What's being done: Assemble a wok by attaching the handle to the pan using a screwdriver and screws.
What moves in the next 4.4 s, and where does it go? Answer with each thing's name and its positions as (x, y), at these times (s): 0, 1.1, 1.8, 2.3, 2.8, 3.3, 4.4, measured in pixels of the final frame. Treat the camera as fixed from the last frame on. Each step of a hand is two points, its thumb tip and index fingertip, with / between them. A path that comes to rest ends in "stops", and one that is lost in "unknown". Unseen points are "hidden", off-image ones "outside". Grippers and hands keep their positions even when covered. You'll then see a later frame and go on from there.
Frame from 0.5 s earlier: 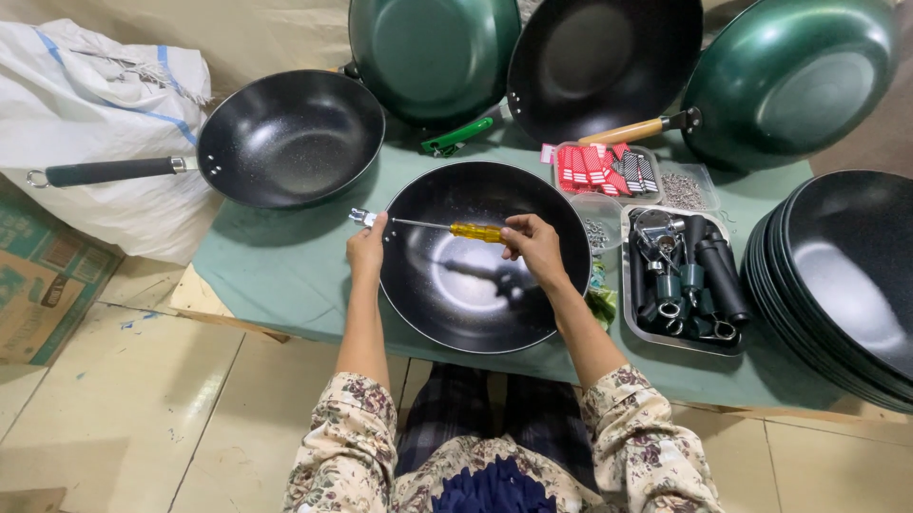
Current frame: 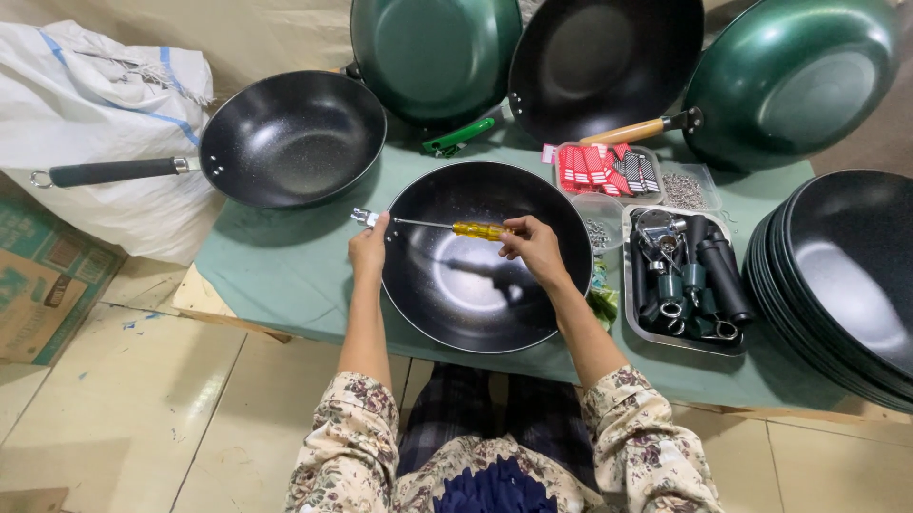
black wok with metal handle bracket: (484, 258) (491, 249) (492, 255) (492, 255) (492, 255) (492, 255) (502, 269)
yellow-handled screwdriver: (459, 228) (462, 223) (460, 221) (506, 229) (649, 314) (643, 320) hidden
left hand: (387, 217)/(385, 236) (392, 207)/(387, 223) (369, 239)/(351, 233) (505, 241)/(499, 231) (645, 338)/(640, 306) (630, 338)/(633, 313) (578, 337)/(608, 358)
right hand: (501, 237)/(506, 226) (501, 223)/(505, 225) (500, 219)/(504, 217) (546, 248)/(551, 244) (655, 360)/(666, 360) (632, 356)/(651, 356) (618, 271)/(618, 261)

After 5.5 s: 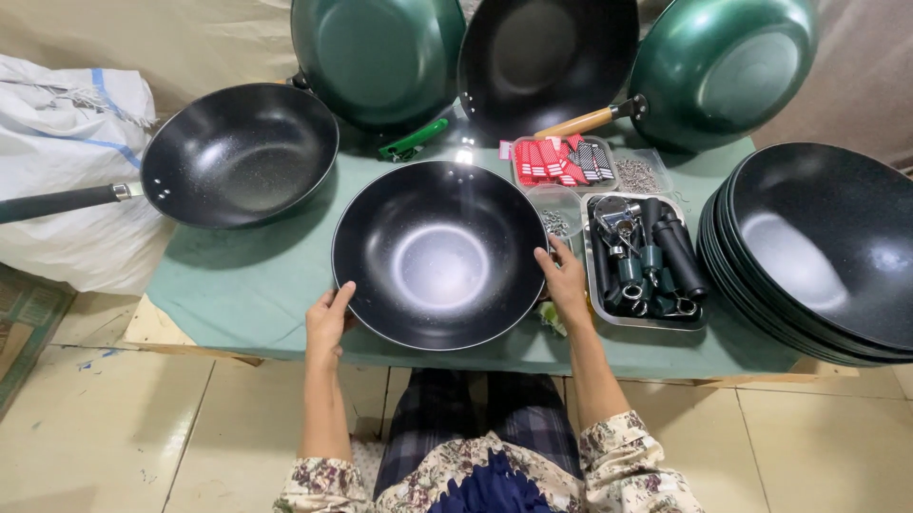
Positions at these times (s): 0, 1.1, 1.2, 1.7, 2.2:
black wok with metal handle bracket: (439, 255) (430, 241) (429, 239) (428, 229) (428, 222)
left hand: (358, 282)/(353, 289) (391, 296)/(360, 295) (382, 290)/(356, 291) (341, 248)/(334, 250) (337, 225)/(336, 225)
right hand: (543, 247)/(549, 237) (493, 302)/(516, 282) (509, 289)/(521, 271) (510, 268)/(524, 249) (495, 277)/(519, 258)

